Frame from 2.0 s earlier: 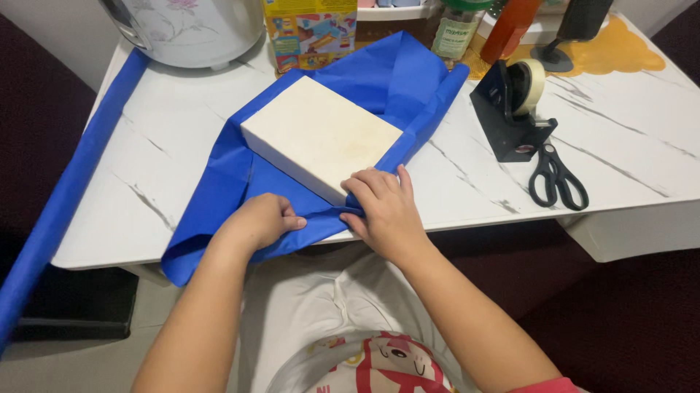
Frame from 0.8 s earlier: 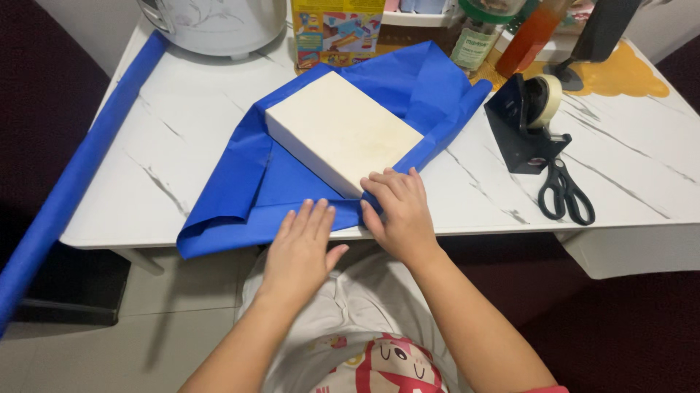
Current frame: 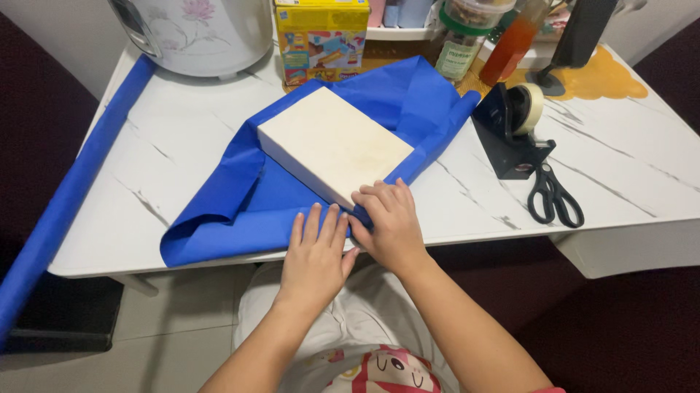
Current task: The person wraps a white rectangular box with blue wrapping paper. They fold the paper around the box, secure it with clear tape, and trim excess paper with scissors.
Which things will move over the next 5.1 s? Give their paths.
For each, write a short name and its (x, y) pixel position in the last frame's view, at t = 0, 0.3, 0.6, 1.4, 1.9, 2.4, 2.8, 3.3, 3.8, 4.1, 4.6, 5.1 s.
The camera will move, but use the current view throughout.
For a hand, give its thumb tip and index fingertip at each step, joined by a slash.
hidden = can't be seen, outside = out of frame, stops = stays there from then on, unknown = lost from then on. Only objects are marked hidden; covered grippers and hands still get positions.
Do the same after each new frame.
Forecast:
white rectangular box: (335, 143) (335, 144) (333, 140) (336, 144) (338, 145) (336, 145) (337, 144) (330, 150) (331, 157) (333, 157) (325, 165) (328, 172)
blue wrapping paper sheet: (318, 166) (318, 166) (317, 161) (321, 164) (325, 165) (322, 167) (324, 151) (328, 146) (332, 151) (334, 151) (323, 156) (326, 162)
left hand: (355, 253)/(343, 215) (345, 252)/(340, 214) (336, 246)/(336, 211) (313, 248)/(331, 220) (343, 266)/(333, 221) (323, 264)/(325, 220) (320, 229)/(319, 220) (338, 220)/(334, 219) (350, 227)/(350, 225) (353, 229)/(351, 228) (374, 235)/(367, 234) (387, 236)/(378, 230)
right hand: (353, 220)/(356, 196) (354, 223)/(356, 195) (353, 224)/(354, 193) (350, 233)/(356, 193) (347, 233)/(365, 181) (349, 226)/(356, 194) (351, 225)/(357, 193) (368, 247)/(359, 205) (371, 248)/(369, 215) (372, 246)/(372, 211) (389, 247)/(380, 214) (396, 247)/(386, 213)

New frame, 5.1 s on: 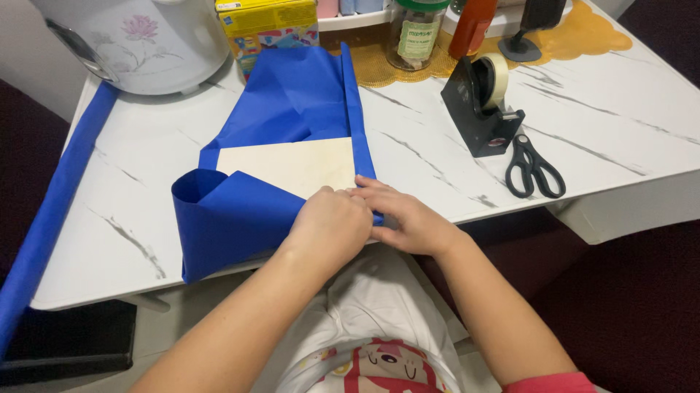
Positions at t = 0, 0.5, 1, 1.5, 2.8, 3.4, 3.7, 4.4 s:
white rectangular box: (288, 170) (286, 181) (314, 187) (340, 171) (339, 154) stops
blue wrapping paper sheet: (284, 160) (280, 164) (297, 187) (330, 187) (337, 160) (340, 166) stops
left hand: (357, 228)/(348, 223) (233, 295)/(185, 263) (258, 298)/(216, 273) (267, 282)/(256, 247) (276, 226)/(274, 224) (271, 226)/(275, 222) (271, 227)/(275, 223) (281, 252)/(282, 229)
right hand: (367, 238)/(351, 204) (359, 233)/(354, 207) (384, 232)/(369, 201) (386, 251)/(378, 235) (359, 328)/(345, 297) (299, 271)/(292, 235) (292, 285)/(294, 238) (304, 255)/(290, 233)

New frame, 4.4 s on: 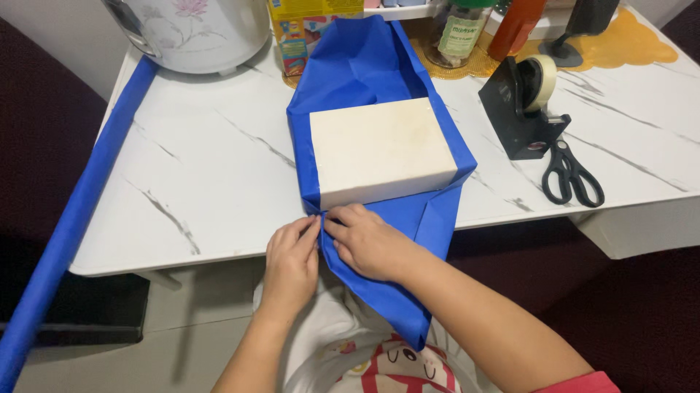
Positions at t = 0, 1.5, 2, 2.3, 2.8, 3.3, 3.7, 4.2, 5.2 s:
white rectangular box: (382, 150) (381, 148) (378, 210) (349, 227) (333, 137) (343, 136) (338, 140) (342, 137) (334, 136)
blue wrapping paper sheet: (380, 163) (379, 156) (369, 202) (338, 218) (324, 149) (339, 144) (340, 148) (339, 147) (329, 147)
left hand: (316, 241)/(318, 218) (313, 222)/(315, 222) (335, 332)/(327, 315) (349, 351)/(338, 337) (370, 233)/(366, 231) (374, 236)/(375, 229) (374, 237)/(367, 235) (370, 237)/(370, 216) (364, 212)/(379, 173)
right hand: (338, 246)/(325, 223) (362, 286)/(356, 262) (416, 370)/(399, 346) (434, 371)/(424, 358) (451, 230)/(429, 214) (460, 229)/(458, 207) (447, 246)/(451, 207) (397, 216)/(405, 208) (365, 216)/(385, 202)

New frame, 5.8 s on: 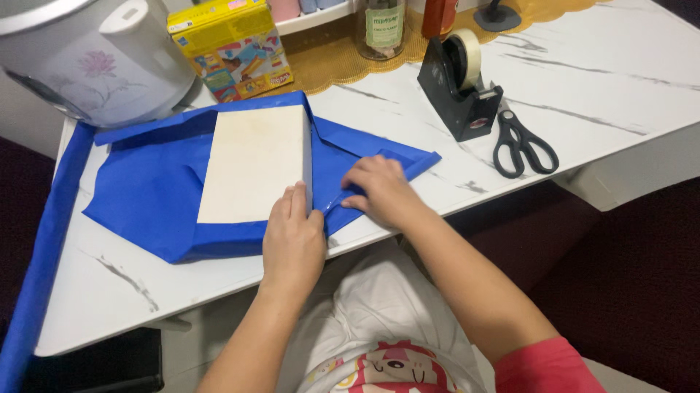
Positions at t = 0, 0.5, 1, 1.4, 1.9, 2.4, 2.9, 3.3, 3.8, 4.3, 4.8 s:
white rectangular box: (256, 163) (246, 170) (250, 172) (247, 168) (243, 167) (237, 168) (239, 169) (237, 170) (241, 172) (231, 185) (252, 217)
blue wrapping paper sheet: (254, 175) (247, 181) (252, 181) (250, 178) (247, 177) (242, 179) (243, 180) (242, 181) (245, 183) (225, 187) (240, 204)
left hand: (317, 224)/(312, 218) (303, 240)/(292, 231) (292, 238)/(299, 215) (290, 248)/(289, 198) (284, 246)/(290, 202) (284, 248)/(283, 199) (289, 245)/(282, 202) (286, 241)/(283, 216) (319, 267)/(292, 246) (283, 264)/(276, 258) (252, 324)/(239, 321)
right hand: (345, 206)/(346, 187) (371, 218)/(369, 204) (370, 217)/(363, 208) (304, 238)/(310, 224) (317, 246)/(311, 234) (313, 244)/(305, 231) (307, 231)/(311, 223) (301, 247)/(302, 228) (333, 237)/(323, 218) (408, 215)/(395, 205) (339, 214)/(335, 198)

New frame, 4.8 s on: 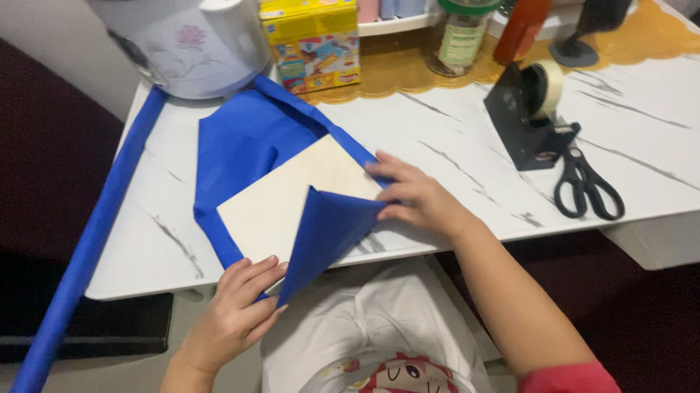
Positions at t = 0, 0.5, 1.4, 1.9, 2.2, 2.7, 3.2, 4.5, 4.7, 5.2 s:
white rectangular box: (299, 206) (306, 195) (312, 186) (313, 183) (311, 183) (311, 183) (311, 187) (311, 179) (311, 177) (317, 188)
blue wrapping paper sheet: (290, 191) (294, 176) (301, 169) (305, 165) (304, 167) (304, 164) (304, 167) (309, 162) (308, 158) (315, 166)
left hand: (282, 311)/(271, 305) (279, 262)/(269, 252) (278, 228)/(260, 228) (283, 205)/(269, 180) (283, 198)/(273, 180) (334, 214)/(338, 184) (304, 170)/(269, 133) (326, 197)/(327, 165) (329, 186)/(319, 149) (340, 187)/(325, 144)
right hand: (381, 217)/(381, 201) (380, 211)/(386, 202) (373, 213)/(382, 207) (361, 196)/(374, 194) (358, 196)/(371, 191) (363, 196)/(350, 187) (356, 197)/(349, 182) (339, 213)/(339, 194) (341, 222)/(342, 198) (340, 250)/(348, 219)

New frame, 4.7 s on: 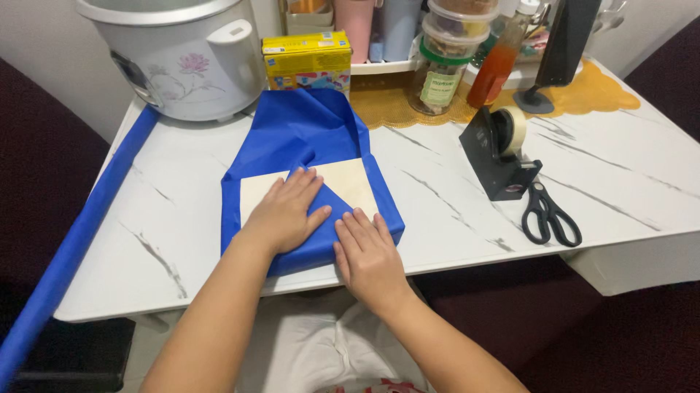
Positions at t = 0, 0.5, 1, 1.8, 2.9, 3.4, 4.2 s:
white rectangular box: (308, 203) (315, 212) (324, 222) (347, 220) (340, 211) (337, 207) (333, 218)
blue wrapping paper sheet: (308, 186) (315, 192) (325, 201) (340, 210) (337, 190) (334, 189) (329, 197)
left hand: (325, 212)/(317, 179) (335, 213)/(323, 174) (303, 173)/(307, 153) (294, 201)/(302, 171) (351, 243)/(351, 205) (332, 201)/(328, 169) (349, 213)/(334, 179)
right hand: (337, 245)/(339, 222) (336, 271)/(344, 241) (326, 278)/(341, 236) (356, 271)/(367, 230) (363, 257)/(362, 229) (372, 242)/(368, 216) (463, 199)/(459, 179)

